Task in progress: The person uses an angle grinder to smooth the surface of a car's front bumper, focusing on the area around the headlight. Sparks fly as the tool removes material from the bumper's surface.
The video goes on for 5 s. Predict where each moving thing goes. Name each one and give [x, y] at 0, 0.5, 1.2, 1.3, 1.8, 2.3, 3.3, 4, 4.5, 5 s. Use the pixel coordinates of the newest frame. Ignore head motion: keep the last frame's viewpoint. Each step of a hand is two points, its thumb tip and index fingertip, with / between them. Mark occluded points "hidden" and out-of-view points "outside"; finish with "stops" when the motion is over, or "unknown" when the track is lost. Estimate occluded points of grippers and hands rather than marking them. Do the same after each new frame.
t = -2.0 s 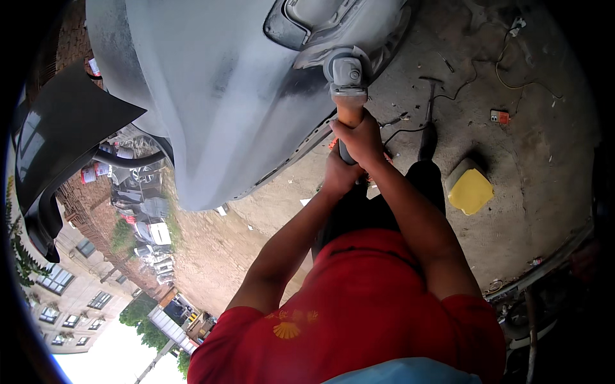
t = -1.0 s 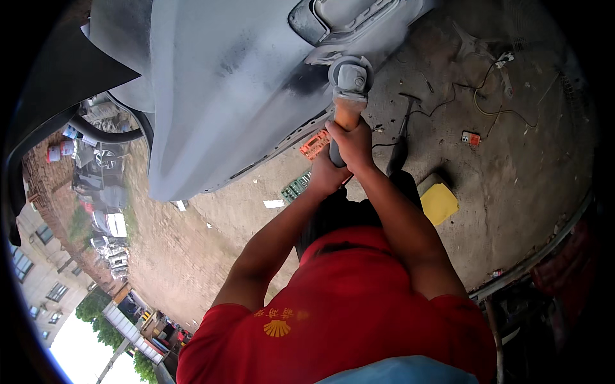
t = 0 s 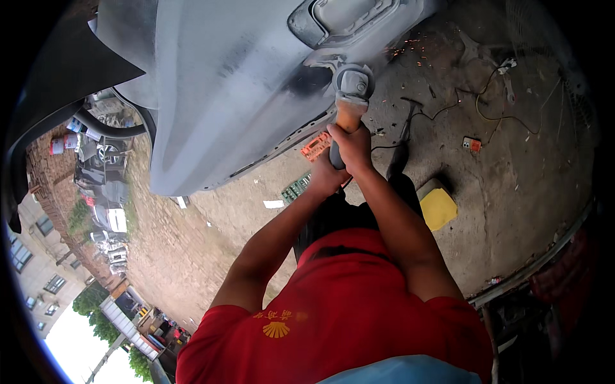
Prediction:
orange and gray angle grinder: [349, 114] [350, 107] [341, 110] [340, 114] [347, 119] [356, 107] [344, 108] [324, 110] [317, 115] [311, 116]
left hand: [354, 167]/[341, 150] [358, 163]/[342, 149] [353, 165]/[336, 151] [352, 168]/[334, 152] [355, 171]/[336, 156] [359, 163]/[344, 146] [356, 167]/[336, 152] [342, 171]/[324, 153] [325, 173]/[306, 154] [317, 172]/[299, 153]
right hand: [331, 124]/[337, 124] [333, 122]/[338, 122] [325, 126]/[332, 126] [323, 127]/[331, 127] [328, 129]/[334, 130] [334, 118]/[340, 120] [325, 123]/[329, 124] [309, 126]/[318, 126] [297, 129]/[303, 128] [291, 126]/[296, 127]

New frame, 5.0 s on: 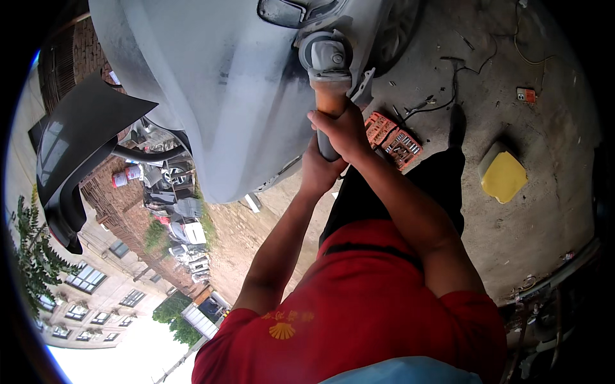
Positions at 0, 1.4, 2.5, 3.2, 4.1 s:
orange and gray angle grinder: [331, 97] [330, 87] [331, 83] [334, 78] [332, 85]
left hand: [352, 154]/[332, 138] [349, 146]/[326, 130] [354, 141]/[336, 125] [357, 137]/[339, 122] [356, 144]/[338, 127]
right hand: [312, 112]/[319, 112] [309, 103]/[314, 104] [312, 98]/[320, 98] [317, 91]/[325, 95] [315, 99]/[324, 101]

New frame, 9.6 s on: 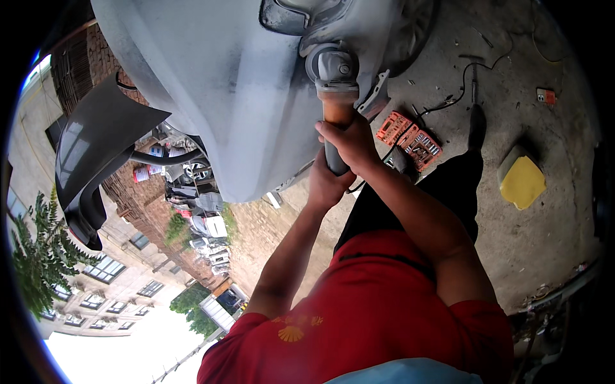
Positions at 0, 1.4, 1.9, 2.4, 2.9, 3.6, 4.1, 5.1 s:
orange and gray angle grinder: [337, 108] [332, 106] [332, 106] [333, 102] [331, 103] [342, 102] [344, 103] [360, 98]
left hand: [356, 170]/[340, 152] [358, 164]/[339, 148] [359, 163]/[339, 148] [357, 160]/[337, 142] [358, 162]/[339, 145] [368, 159]/[352, 142] [371, 162]/[352, 144] [385, 155]/[368, 137]
right hand: [317, 127]/[324, 127] [313, 126]/[324, 119] [316, 124]/[325, 122] [316, 120]/[324, 119] [314, 122]/[327, 115] [326, 117]/[339, 113] [327, 122]/[334, 122] [340, 116]/[349, 114]

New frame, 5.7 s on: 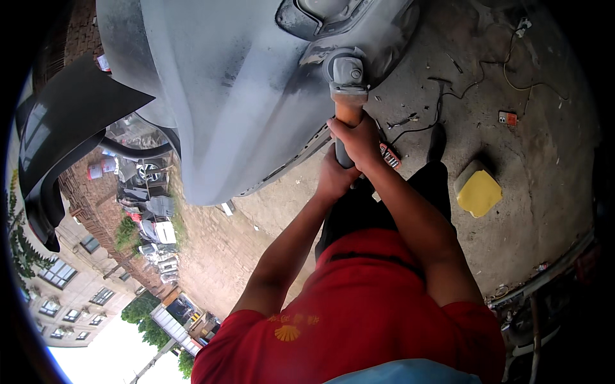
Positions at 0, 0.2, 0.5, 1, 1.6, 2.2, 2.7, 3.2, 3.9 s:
orange and gray angle grinder: [349, 108] [346, 103] [344, 105] [365, 104] [350, 105] [353, 107] [354, 110] [357, 113] [357, 118]
left hand: [365, 163]/[347, 145] [365, 161]/[347, 143] [369, 160]/[351, 143] [374, 160]/[360, 143] [369, 164]/[354, 146] [369, 163]/[355, 148] [369, 165]/[352, 147] [368, 168]/[354, 153] [367, 168]/[348, 155]
right hand: [328, 122]/[337, 121] [329, 117]/[336, 118] [331, 119]/[340, 119] [343, 115]/[352, 114] [333, 121]/[344, 114] [336, 120]/[343, 125] [336, 121]/[342, 123] [339, 123]/[345, 130] [339, 124]/[343, 128]

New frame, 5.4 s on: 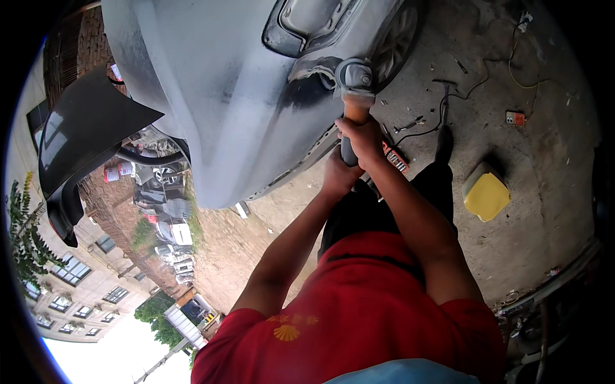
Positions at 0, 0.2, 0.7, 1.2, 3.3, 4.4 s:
orange and gray angle grinder: [357, 109] [338, 104] [348, 102] [334, 112] [334, 108] [344, 103]
left hand: [367, 165]/[352, 151] [366, 160]/[352, 145] [373, 154]/[357, 142] [360, 166]/[339, 149] [352, 179]/[345, 166] [367, 171]/[362, 157]
right hand: [336, 121]/[342, 122] [325, 120]/[335, 116] [331, 117]/[340, 116] [319, 127]/[327, 124] [317, 117]/[320, 124] [327, 111]/[333, 119]

